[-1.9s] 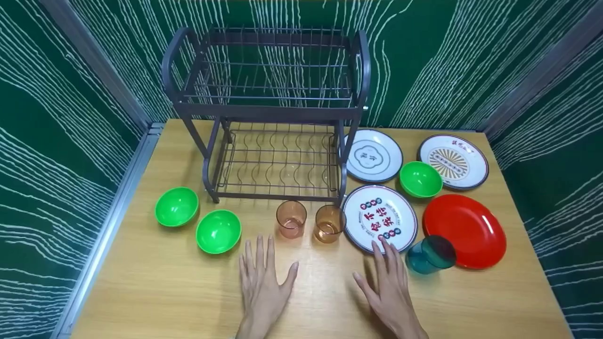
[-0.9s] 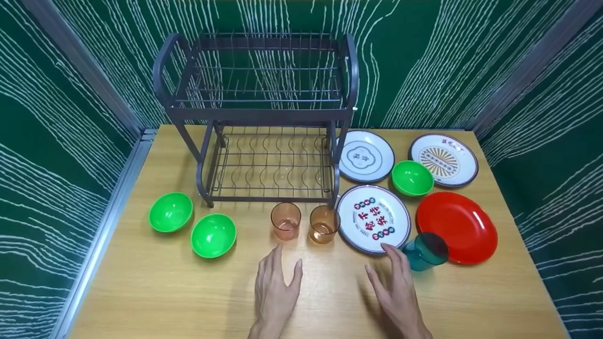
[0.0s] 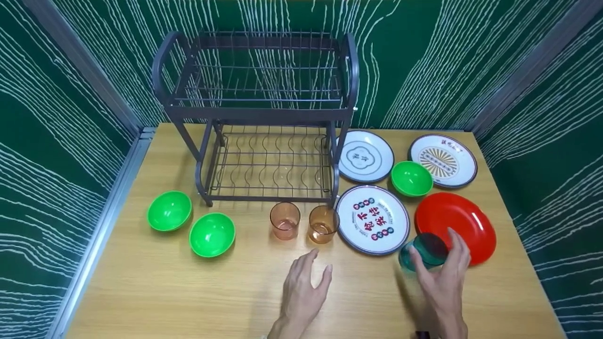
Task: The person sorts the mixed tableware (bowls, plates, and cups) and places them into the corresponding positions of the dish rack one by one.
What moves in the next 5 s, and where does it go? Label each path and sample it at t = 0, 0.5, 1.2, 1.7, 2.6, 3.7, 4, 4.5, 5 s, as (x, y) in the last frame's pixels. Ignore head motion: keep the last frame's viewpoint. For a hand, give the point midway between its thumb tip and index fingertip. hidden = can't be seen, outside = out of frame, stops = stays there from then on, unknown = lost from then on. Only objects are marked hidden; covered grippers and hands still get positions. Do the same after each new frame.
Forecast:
teal translucent cup: (423, 253) (424, 253) (408, 259) (375, 262) (346, 264) (314, 253) (307, 250) (300, 233) (263, 187)
left hand: (336, 256) (355, 257) (369, 261) (375, 264) (357, 258) (316, 238) (316, 231) (314, 216) (278, 175)
right hand: (441, 237) (440, 235) (420, 242) (385, 242) (352, 245) (342, 241) (335, 244) (329, 246) (331, 262)

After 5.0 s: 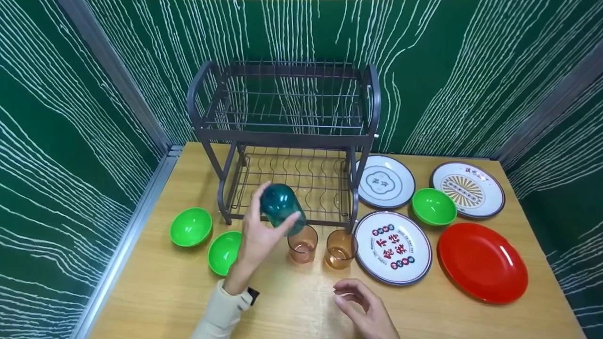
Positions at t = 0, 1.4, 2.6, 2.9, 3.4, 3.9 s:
teal translucent cup: (283, 208) (318, 151) (334, 155) (332, 155) (331, 155) (327, 160)
amber translucent cup: (340, 250) (340, 250) (345, 247) (345, 247) (346, 248) (358, 254)
left hand: (297, 197) (331, 140) (345, 143) (342, 144) (342, 143) (325, 148)
right hand: (347, 290) (359, 249) (351, 245) (351, 245) (351, 246) (363, 249)

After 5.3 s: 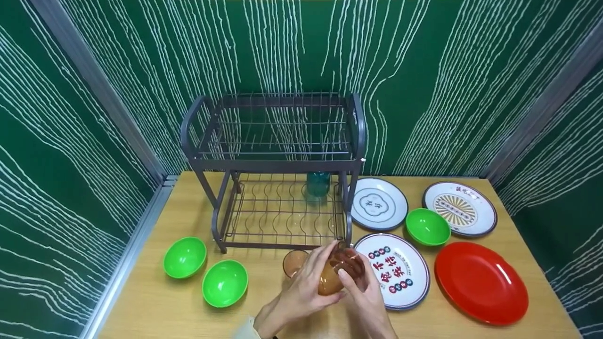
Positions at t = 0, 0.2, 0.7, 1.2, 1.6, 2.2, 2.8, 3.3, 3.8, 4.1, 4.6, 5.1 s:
amber translucent cup: (339, 271) (339, 275) (332, 272) (326, 270) (317, 262) (298, 232) (281, 206) (285, 189) (287, 181) (286, 173) stops
left hand: (354, 266) (354, 271) (344, 266) (340, 255) (334, 248) (318, 222) (299, 195) (301, 176) (302, 165) stops
right hand: (358, 257) (364, 256) (366, 265) (350, 270) (341, 265) (330, 257) (322, 261) (319, 261) (318, 261) (313, 259) (305, 260) (303, 261)

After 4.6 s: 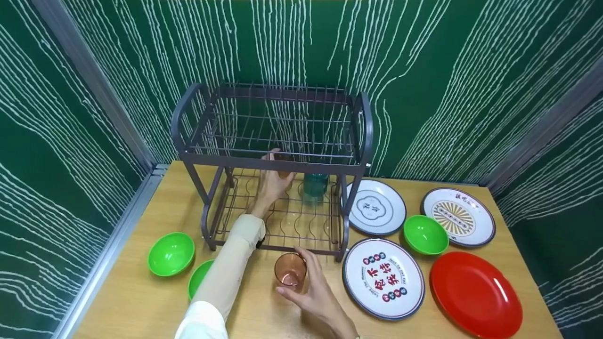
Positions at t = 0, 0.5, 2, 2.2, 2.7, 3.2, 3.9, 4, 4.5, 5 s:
pink translucent cup: (290, 272) (291, 272) (296, 283) (301, 285) (308, 285) (301, 285) (301, 287) (300, 286) (296, 284) (293, 278)
left hand: (300, 159) (298, 162) (290, 163) (294, 176) (302, 227) (316, 273) (314, 276) (309, 273) (301, 263) (310, 256)
right hand: (299, 265) (297, 266) (303, 272) (307, 273) (316, 267) (319, 265) (325, 264) (326, 265) (322, 273) (321, 273)

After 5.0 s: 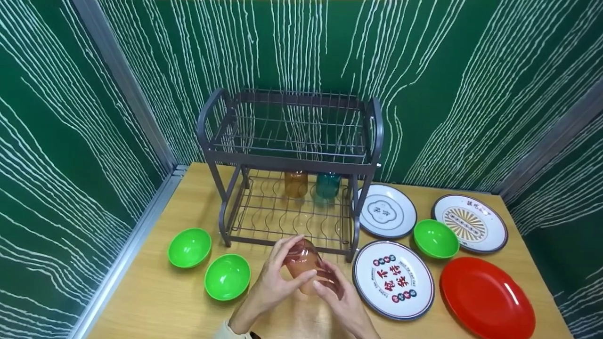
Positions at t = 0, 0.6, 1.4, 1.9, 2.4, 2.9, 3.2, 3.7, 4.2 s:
pink translucent cup: (305, 265) (284, 232) (270, 192) (266, 180) (268, 176) stops
left hand: (321, 251) (304, 224) (285, 183) (279, 169) (280, 164) stops
right hand: (331, 270) (331, 273) (358, 281) (386, 289) (410, 296) (430, 303) (436, 306) (435, 303) (435, 300)

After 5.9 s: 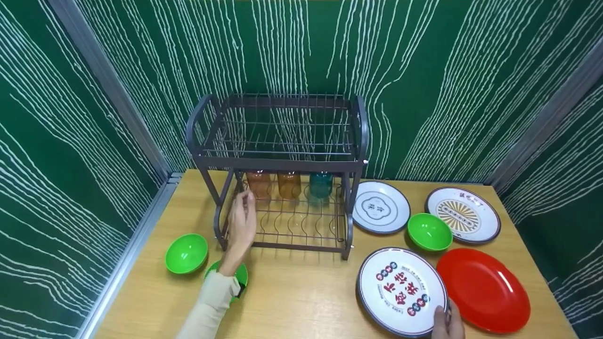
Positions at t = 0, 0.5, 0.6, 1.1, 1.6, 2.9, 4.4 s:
white plate with red Chinese characters: (402, 291) (391, 293) (388, 293) (360, 288) (338, 277) (286, 253) (218, 152)
left hand: (263, 193) (288, 225) (293, 230) (325, 254) (318, 259) (264, 249) (192, 163)
right hand: (455, 301) (447, 298) (444, 296) (416, 280) (392, 269) (370, 205) (352, 202)

